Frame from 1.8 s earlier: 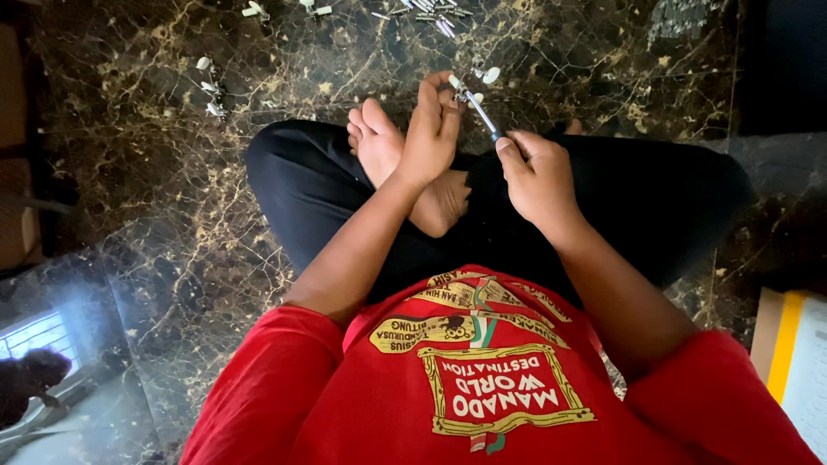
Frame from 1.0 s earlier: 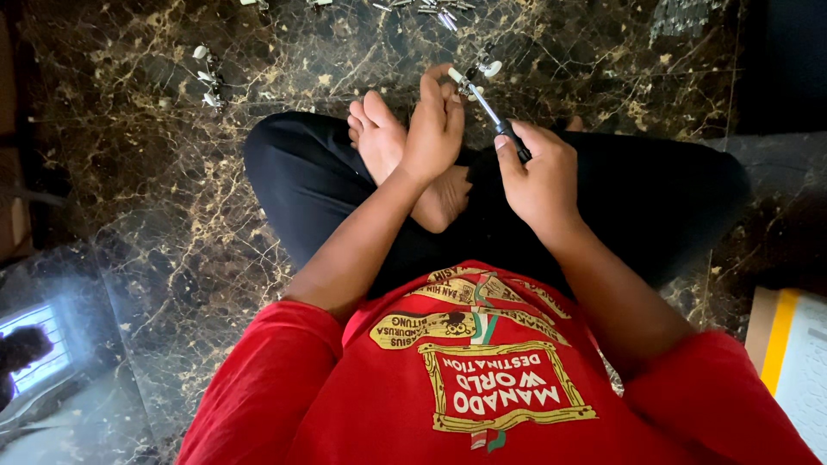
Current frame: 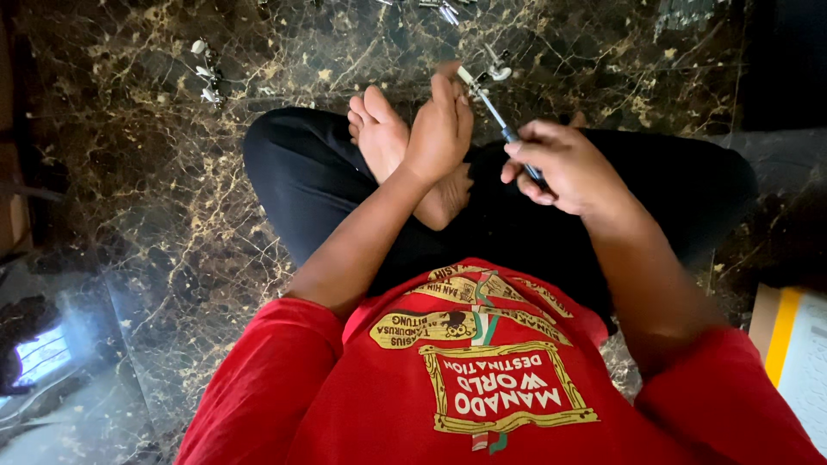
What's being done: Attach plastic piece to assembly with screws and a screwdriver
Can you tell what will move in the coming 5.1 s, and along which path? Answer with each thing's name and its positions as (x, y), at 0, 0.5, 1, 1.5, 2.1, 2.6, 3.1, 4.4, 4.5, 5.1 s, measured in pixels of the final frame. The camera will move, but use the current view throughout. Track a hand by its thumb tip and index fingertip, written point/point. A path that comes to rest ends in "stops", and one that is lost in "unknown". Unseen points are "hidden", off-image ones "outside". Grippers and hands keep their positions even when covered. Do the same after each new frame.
metal guitar tuner assembly with white knobs: (483, 80) (482, 79) (477, 89) (475, 79) (470, 78) (470, 84) (471, 82) (469, 84) (468, 87) (474, 107)
black-handled screwdriver: (509, 133) (516, 108) (516, 61) (497, 64) (488, 54) (510, 51) (507, 38) (585, 66) (577, 66) (566, 52)
left hand: (468, 98)/(458, 65) (461, 95)/(463, 75) (460, 94)/(465, 88) (457, 92)/(461, 87) (456, 91)/(460, 89) (460, 96)/(452, 111) (458, 95)/(459, 108) (458, 102)/(458, 110) (462, 97)/(451, 105) (468, 107)/(461, 122)
right hand: (513, 144)/(513, 148) (516, 117)/(524, 88) (506, 62)/(518, 40) (500, 62)/(502, 19) (496, 35)/outside (493, 43)/(511, 10) (480, 37)/(492, 29) (478, 83)/(479, 70) (478, 82)/(483, 86) (483, 99)/(484, 93)

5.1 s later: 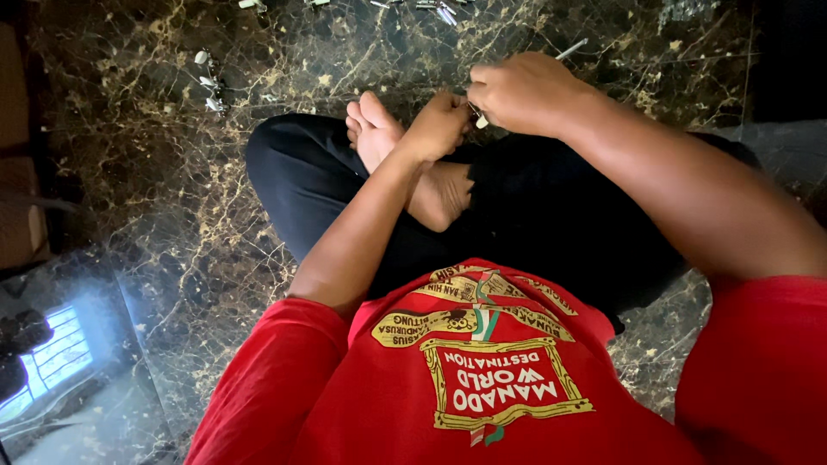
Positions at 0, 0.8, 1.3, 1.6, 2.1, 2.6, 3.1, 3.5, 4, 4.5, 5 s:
metal guitar tuner assembly with white knobs: (474, 111) (456, 69) (460, 66) (464, 66) (455, 57) (447, 47) (447, 50) (449, 46) (458, 55) stops
black-handled screwdriver: (565, 54) (555, 70) hidden hidden hidden hidden hidden hidden (496, 101) stops
left hand: (468, 111)/(461, 127) (446, 92)/(449, 100) (448, 92)/(447, 101) (452, 97)/(452, 104) (442, 85)/(452, 79) (439, 79)/(441, 74) (439, 82)/(442, 75) (439, 79)/(444, 65) (449, 78)/(463, 58) stops
right hand: (483, 103)/(484, 97) (498, 81)/(499, 86) (474, 85)/(476, 70) (466, 89)/(465, 76) (472, 30)/(484, 33) outside outside outside (469, 64)/(465, 61) (463, 71)/(463, 71) (464, 71)/(463, 68)

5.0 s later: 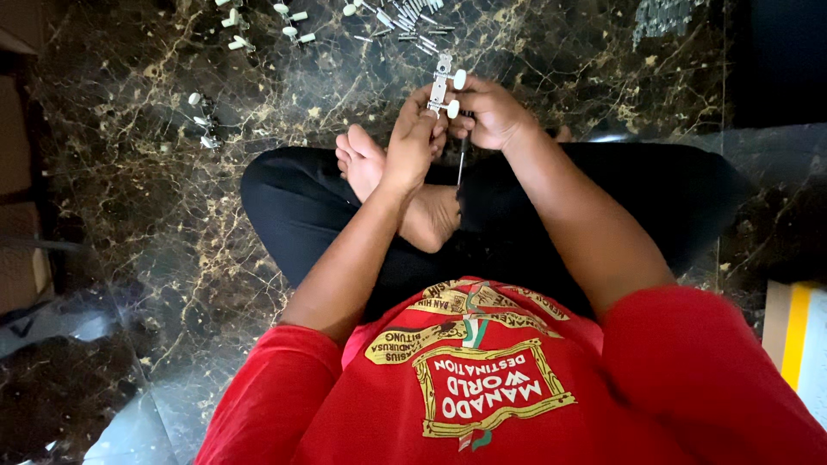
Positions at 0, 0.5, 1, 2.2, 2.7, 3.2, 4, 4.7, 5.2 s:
metal guitar tuner assembly with white knobs: (443, 85) (447, 87) (452, 95) (423, 77) (424, 79) (431, 82) (435, 95) (434, 91) (423, 84)
left hand: (433, 110)/(445, 89) (435, 110)/(452, 99) (440, 123)/(451, 98) (418, 103)/(424, 83) (420, 108)/(426, 90) (422, 106)/(423, 83) (425, 113)/(421, 83) (424, 112)/(418, 84) (414, 107)/(410, 80)
right hand: (446, 99)/(445, 96) (444, 98)/(450, 94) (442, 99)/(449, 94) (486, 89)/(485, 91) (470, 105)/(474, 104) (476, 82)/(472, 87) (437, 94)/(434, 92) (456, 80)/(454, 83) (455, 97)/(451, 97)

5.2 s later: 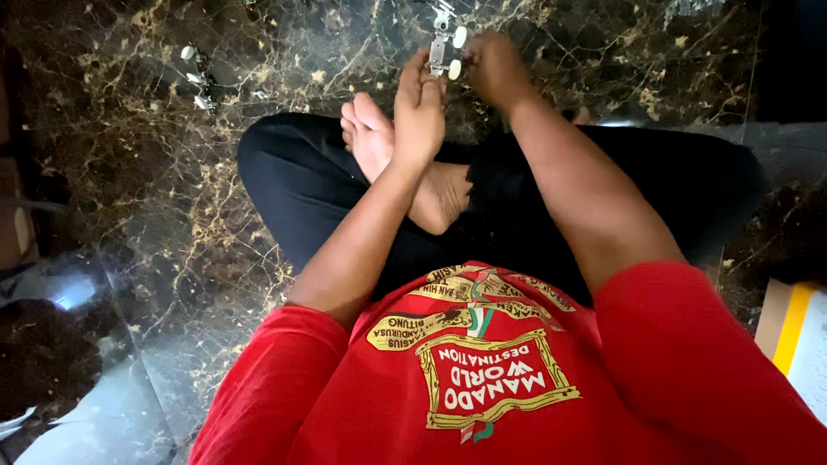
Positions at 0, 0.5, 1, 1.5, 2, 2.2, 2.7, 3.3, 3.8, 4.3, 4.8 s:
metal guitar tuner assembly with white knobs: (442, 50) (443, 49) (445, 51) (446, 49) (452, 50) (452, 52) (459, 59) (459, 68) (458, 66) (463, 69) (468, 68)
left hand: (431, 76)/(427, 46) (431, 77)/(427, 46) (434, 80)/(431, 48) (434, 77)/(430, 48) (437, 80)/(437, 49) (438, 78)/(436, 51) (444, 82)/(448, 52) (445, 86)/(446, 51) (444, 86)/(442, 50) (447, 89)/(451, 55) (451, 89)/(449, 56)
right hand: (473, 68)/(469, 67) (480, 68)/(473, 61) (476, 64)/(476, 64) (498, 39)/(493, 39) (473, 56)/(477, 62) (498, 23)/(491, 30) (481, 57)/(472, 54) (467, 72)/(454, 67) (462, 70)/(459, 69) stops

